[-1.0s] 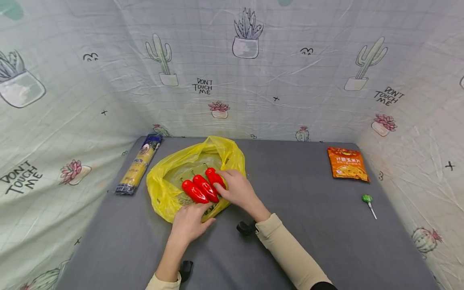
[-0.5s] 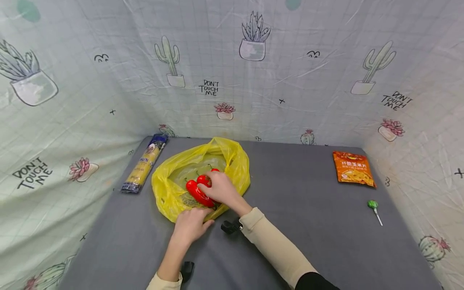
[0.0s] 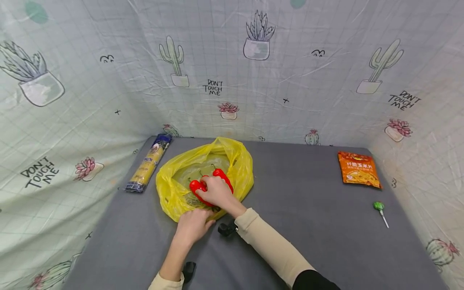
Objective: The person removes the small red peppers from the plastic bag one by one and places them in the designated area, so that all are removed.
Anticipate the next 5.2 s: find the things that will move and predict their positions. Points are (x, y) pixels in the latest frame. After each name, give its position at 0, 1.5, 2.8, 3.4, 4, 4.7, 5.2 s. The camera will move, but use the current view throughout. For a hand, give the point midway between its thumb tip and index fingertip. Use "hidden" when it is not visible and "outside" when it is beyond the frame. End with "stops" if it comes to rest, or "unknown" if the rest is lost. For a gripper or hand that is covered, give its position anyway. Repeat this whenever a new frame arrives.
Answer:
small red pepper: (223, 180) (224, 180) (232, 174) (262, 169) (278, 175) (276, 179) (277, 180)
right hand: (197, 186) (195, 188) (229, 169) (260, 163) (278, 169) (277, 174) (278, 175)

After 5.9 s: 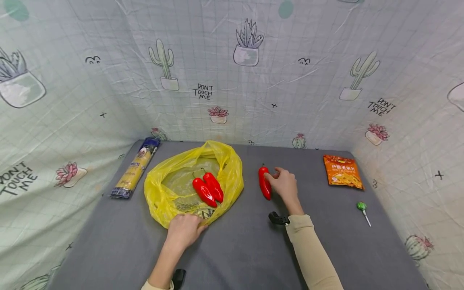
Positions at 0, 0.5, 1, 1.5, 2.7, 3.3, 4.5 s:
right hand: (268, 171) (225, 156) (203, 169) (194, 179) (196, 192) (197, 194) (195, 188)

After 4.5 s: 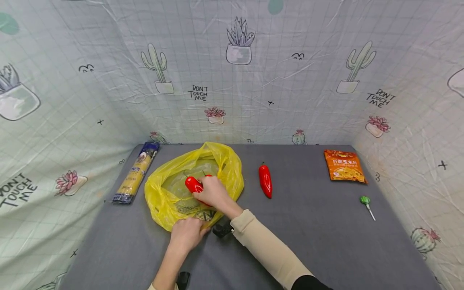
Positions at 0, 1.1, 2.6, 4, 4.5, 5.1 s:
small red pepper: (197, 189) (208, 184) (224, 179) (262, 172) (275, 173) (279, 178)
right hand: (194, 190) (205, 181) (221, 175) (262, 165) (276, 165) (280, 171)

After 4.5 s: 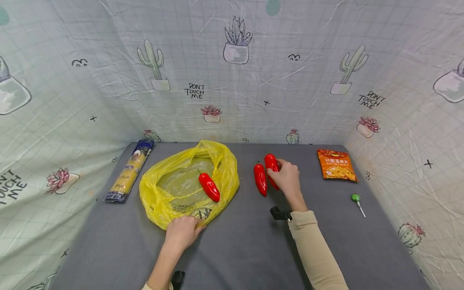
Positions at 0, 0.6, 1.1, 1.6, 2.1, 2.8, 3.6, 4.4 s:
right hand: (272, 164) (275, 170) (276, 172) (276, 173) (263, 160) (212, 156) (202, 178) (204, 187)

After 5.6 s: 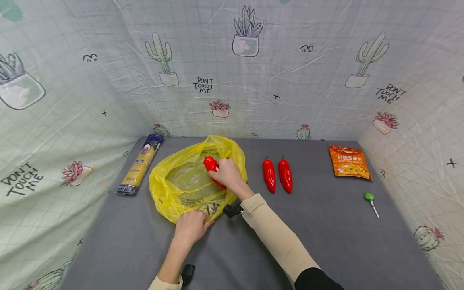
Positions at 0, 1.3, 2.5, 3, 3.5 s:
small red pepper: (215, 172) (251, 161) (293, 163) (300, 172) (299, 175)
right hand: (209, 168) (248, 155) (293, 157) (299, 166) (299, 170)

